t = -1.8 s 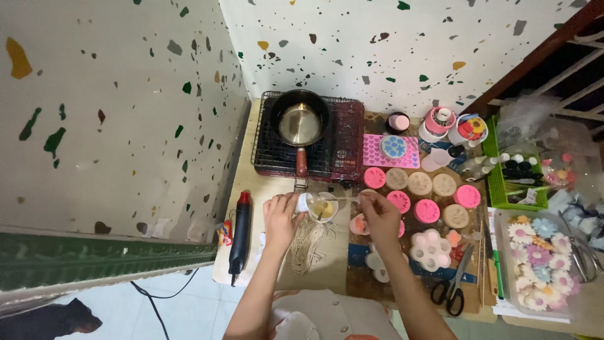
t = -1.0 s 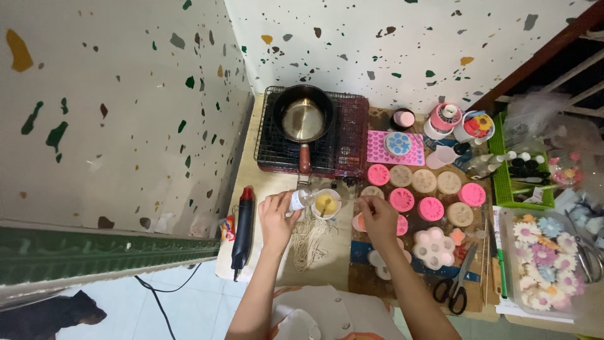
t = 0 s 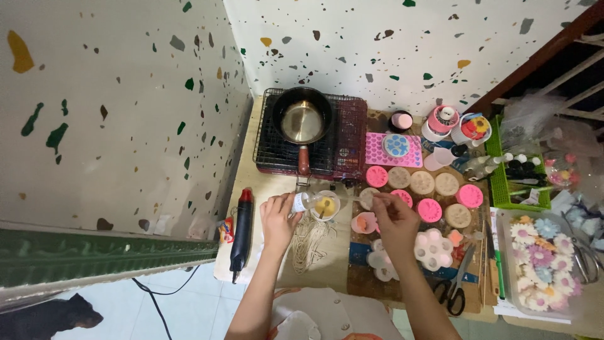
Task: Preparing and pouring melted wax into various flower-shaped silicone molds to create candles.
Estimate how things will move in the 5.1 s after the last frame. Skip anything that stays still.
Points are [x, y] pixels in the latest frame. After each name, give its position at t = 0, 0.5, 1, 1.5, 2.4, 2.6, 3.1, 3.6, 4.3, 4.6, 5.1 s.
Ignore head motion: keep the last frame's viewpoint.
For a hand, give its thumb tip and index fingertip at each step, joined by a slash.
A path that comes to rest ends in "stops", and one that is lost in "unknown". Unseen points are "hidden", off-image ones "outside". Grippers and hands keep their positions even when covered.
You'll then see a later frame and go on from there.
clear bottle with white label: [302, 201] [316, 206] [316, 205] [298, 199] [295, 201] [296, 200] [300, 188] [308, 183] [312, 183] [333, 184] [378, 182]
clear plastic pipette: [351, 196] [338, 204] [339, 203] [350, 197] [351, 204] [351, 205] [353, 205] [353, 206] [356, 206] [400, 197] [467, 183]
left hand: [299, 214]/[294, 193] [313, 216]/[308, 196] [312, 217]/[308, 194] [295, 210]/[289, 191] [295, 214]/[286, 194] [295, 215]/[286, 194] [304, 202]/[304, 185] [311, 197]/[312, 182] [316, 197]/[315, 181] [339, 198]/[335, 180] [386, 196]/[377, 178]
right hand: [377, 200]/[376, 195] [345, 206]/[345, 204] [345, 204]/[346, 201] [380, 198]/[378, 198] [366, 203]/[370, 203] [367, 205]/[370, 203] [364, 208]/[369, 204] [362, 210]/[366, 209] [364, 212]/[366, 209] [365, 210]/[367, 207] [424, 189]/[418, 190]

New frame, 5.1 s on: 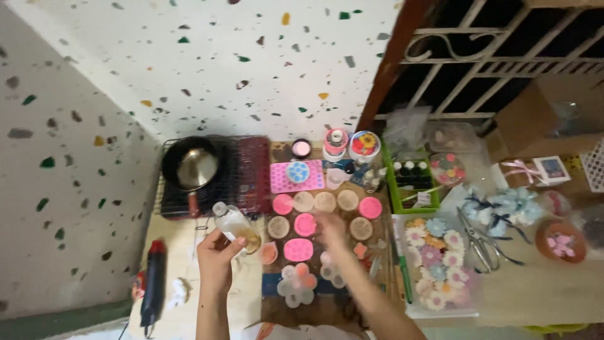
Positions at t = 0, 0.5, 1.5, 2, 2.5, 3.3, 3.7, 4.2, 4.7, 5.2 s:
clear bottle with white label: [236, 228] [259, 229] [322, 230] [336, 242] [339, 247] [353, 240] [365, 191] [362, 183] stops
clear plastic pipette: [357, 201] [411, 178] stops
left hand: [244, 240]/[237, 223] [272, 236]/[264, 220] [335, 243]/[326, 222] [339, 257]/[334, 230] [340, 263]/[335, 235] [350, 255]/[349, 227] [332, 217]/[325, 205] [269, 250]/[272, 254] [230, 285]/[222, 283] [214, 265]/[211, 248]
right hand: [321, 214]/[317, 215] [422, 176]/[426, 174] [382, 248]/[385, 245] [376, 246]/[369, 229] [377, 232]/[375, 227] [372, 227]/[377, 238] [367, 182]/[371, 181] [358, 179]/[364, 168] [231, 261]/[227, 249] [223, 245]/[222, 242]

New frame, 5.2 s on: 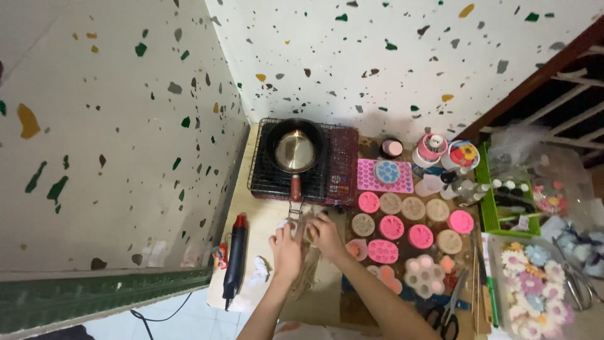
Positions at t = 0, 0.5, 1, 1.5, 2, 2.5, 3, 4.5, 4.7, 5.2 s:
left hand: [302, 244]/[301, 226] [301, 238]/[303, 219] [295, 236]/[297, 222] [296, 238]/[304, 221] [295, 233]/[305, 219] [299, 236]/[305, 223] [296, 238]/[299, 235] [297, 226]/[298, 220] [299, 233]/[305, 222] [302, 230]/[307, 225]
right hand: [311, 225]/[309, 222] [315, 232]/[312, 229] [315, 231]/[315, 227] [322, 230]/[321, 226] [315, 232]/[317, 229] [314, 231]/[314, 228] [318, 228]/[318, 223] [313, 231]/[318, 231] [319, 228]/[321, 222] [315, 232]/[318, 232]

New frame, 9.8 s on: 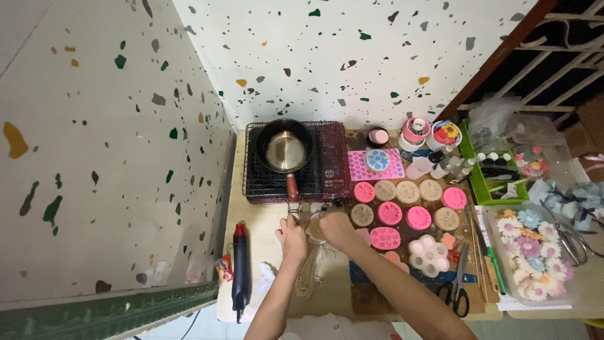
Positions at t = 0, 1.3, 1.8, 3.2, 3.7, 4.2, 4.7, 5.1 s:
left hand: [302, 236]/[301, 225] [303, 235]/[309, 221] [303, 236]/[309, 220] [308, 233]/[309, 225] [309, 240]/[311, 227] [306, 227]/[305, 223] [312, 242]/[313, 226] [312, 243]/[312, 224]
right hand: [320, 224]/[320, 220] [319, 226]/[321, 225] [326, 224]/[325, 221] [321, 227]/[320, 222] [324, 229]/[326, 226] [330, 231]/[332, 227] [325, 234]/[329, 230] [321, 234]/[325, 232]

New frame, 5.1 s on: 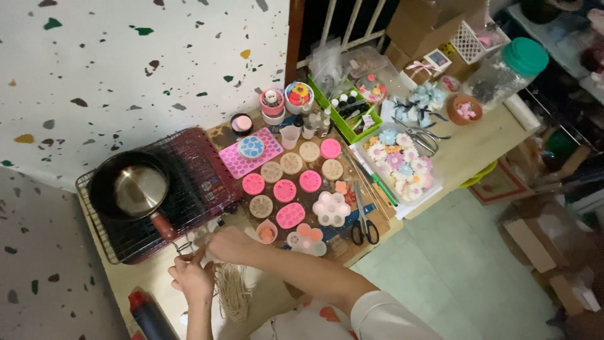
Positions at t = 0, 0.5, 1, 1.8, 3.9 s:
right hand: [214, 255]/[218, 249] [211, 250]/[201, 244] [215, 256]/[214, 250] [215, 247]/[219, 245] [411, 142]/[411, 146]

